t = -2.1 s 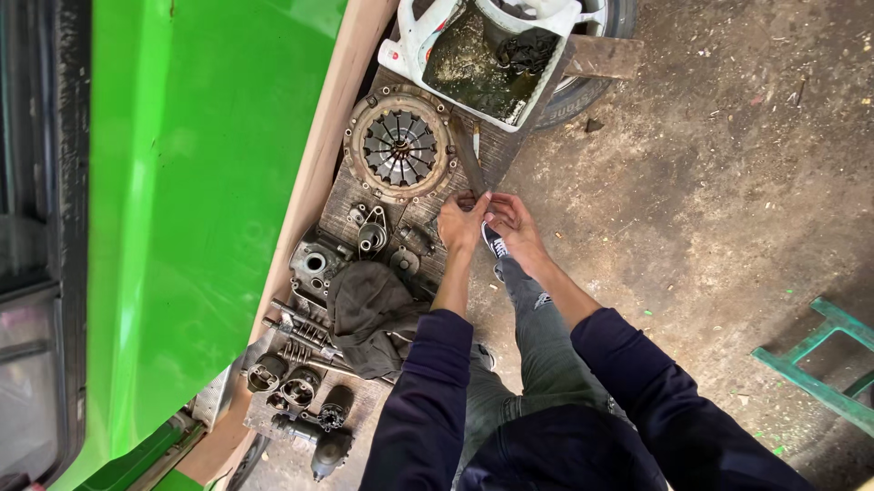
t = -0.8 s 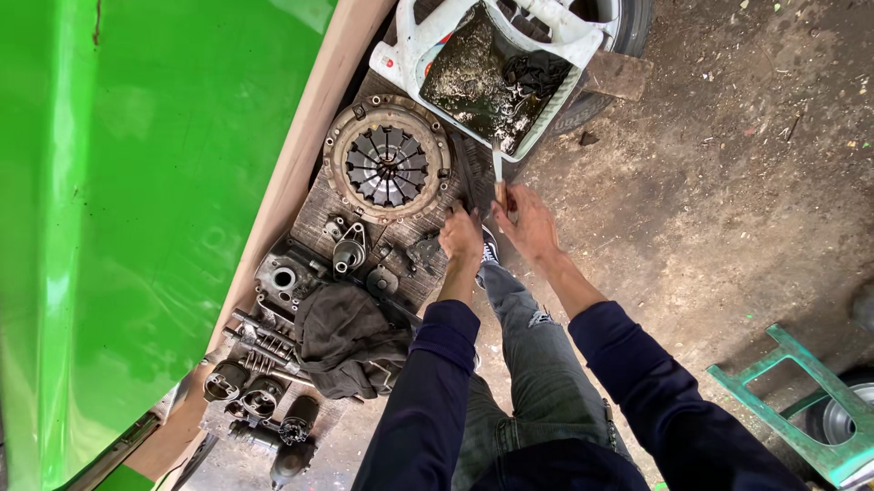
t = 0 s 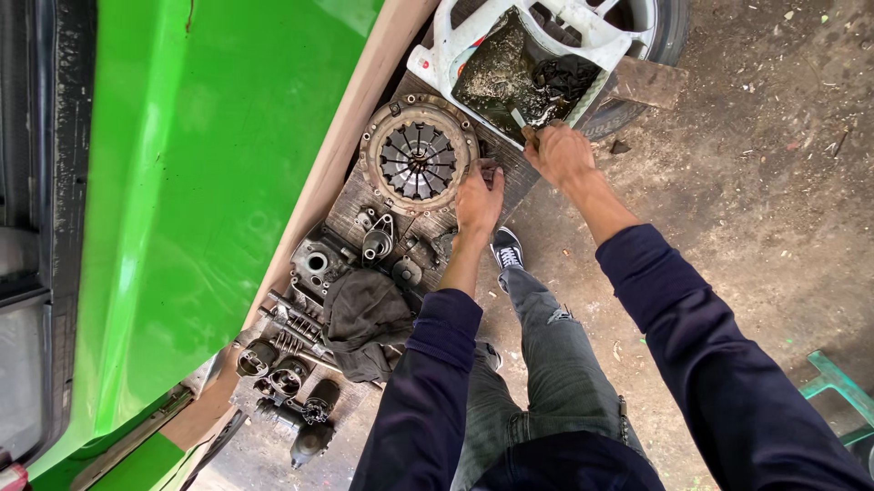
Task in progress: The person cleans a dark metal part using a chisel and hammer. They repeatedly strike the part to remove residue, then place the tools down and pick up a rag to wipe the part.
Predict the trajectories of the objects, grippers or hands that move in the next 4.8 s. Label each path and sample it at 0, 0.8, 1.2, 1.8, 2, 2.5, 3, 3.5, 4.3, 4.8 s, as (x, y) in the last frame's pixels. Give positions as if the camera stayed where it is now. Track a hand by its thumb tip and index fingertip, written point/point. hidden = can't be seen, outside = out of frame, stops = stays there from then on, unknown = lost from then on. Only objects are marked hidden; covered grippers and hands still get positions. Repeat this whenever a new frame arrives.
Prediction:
small paintbrush with wooden handle: (527, 131) (524, 124) (522, 126) (523, 129) (523, 117) (343, 346) outside outside (251, 455) (260, 442)
left hand: (497, 170)/(487, 164) (478, 179)/(473, 173) (484, 173)/(477, 159) (469, 192)/(460, 180) (462, 204)/(446, 193) (342, 360)/(344, 346) outside/(299, 481) outside/(306, 484) (306, 454)/(326, 443) (318, 445)/(338, 432)
right hand: (529, 143)/(547, 149) (527, 139)/(532, 124) (526, 136)/(539, 132) (520, 132)/(542, 141) (519, 125)/(533, 143) (354, 353)/(356, 345) outside outside (241, 454)/(243, 447) (249, 439)/(258, 437)

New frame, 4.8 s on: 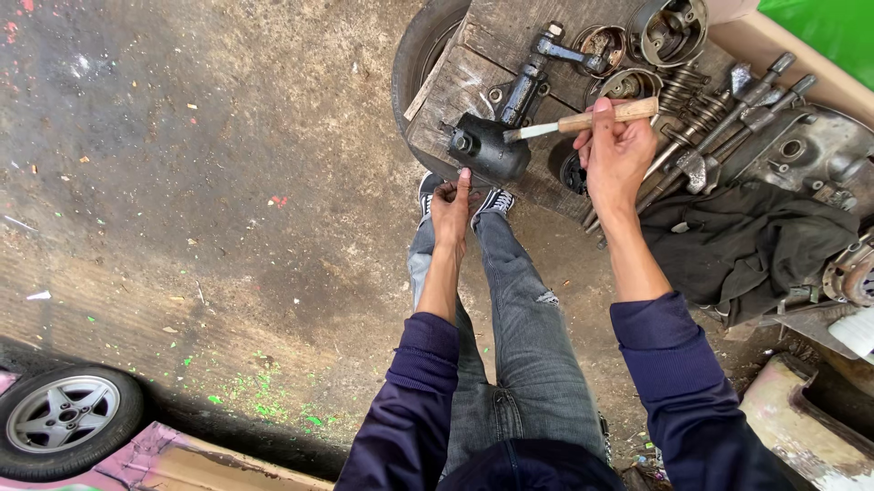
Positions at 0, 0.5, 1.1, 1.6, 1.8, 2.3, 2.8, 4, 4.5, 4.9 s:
small paintbrush with wooden handle: (580, 121) (575, 167) (549, 174) (552, 141) (565, 139) (532, 120) (553, 148) (595, 110) (603, 84) (566, 95)
right hand: (597, 102)/(590, 114) (582, 155)/(585, 165) (574, 167)/(576, 173) (573, 129)/(567, 142) (570, 123)/(581, 130) (513, 119)/(510, 111) (537, 146)/(534, 133) (570, 120)/(569, 115) (576, 104)/(573, 98) (555, 103)/(551, 99)

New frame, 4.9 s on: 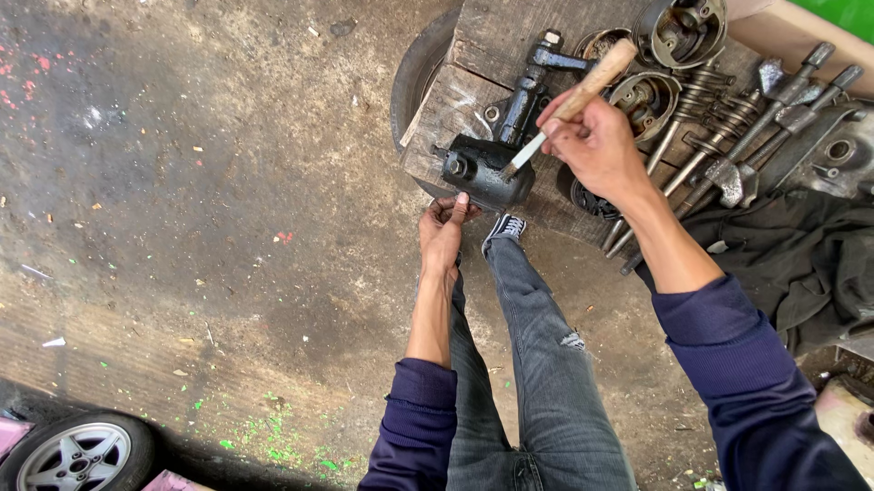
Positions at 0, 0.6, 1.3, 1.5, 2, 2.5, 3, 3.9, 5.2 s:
small paintbrush with wooden handle: (569, 108) (566, 85) (562, 94) (542, 123) (553, 160) (552, 192) (519, 226) (535, 222) (538, 210)
right hand: (557, 117)/(552, 113) (546, 110)/(541, 106) (538, 112)/(535, 110) (528, 132)/(525, 130) (532, 165)/(526, 154) (526, 193)/(529, 180) (503, 216)/(514, 213) (511, 207)/(523, 207) (511, 211)/(520, 210)

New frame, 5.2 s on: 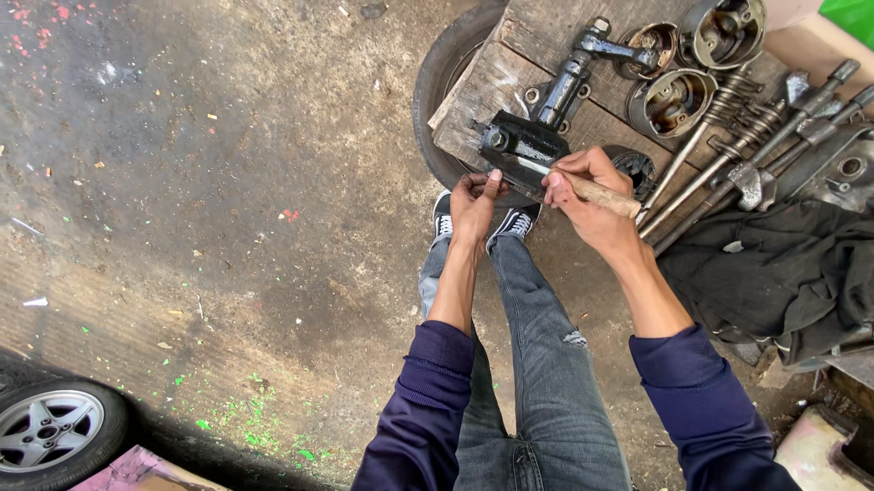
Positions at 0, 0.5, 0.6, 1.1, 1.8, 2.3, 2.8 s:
small paintbrush with wooden handle: (574, 184) (540, 200) (526, 219) (542, 195) (557, 181) (553, 186) (544, 194)
right hand: (547, 184)/(556, 183) (529, 192)/(540, 190) (518, 210)/(528, 204) (522, 188)/(537, 188) (528, 182)/(545, 182) (521, 179)/(539, 181) (520, 187)/(527, 189)

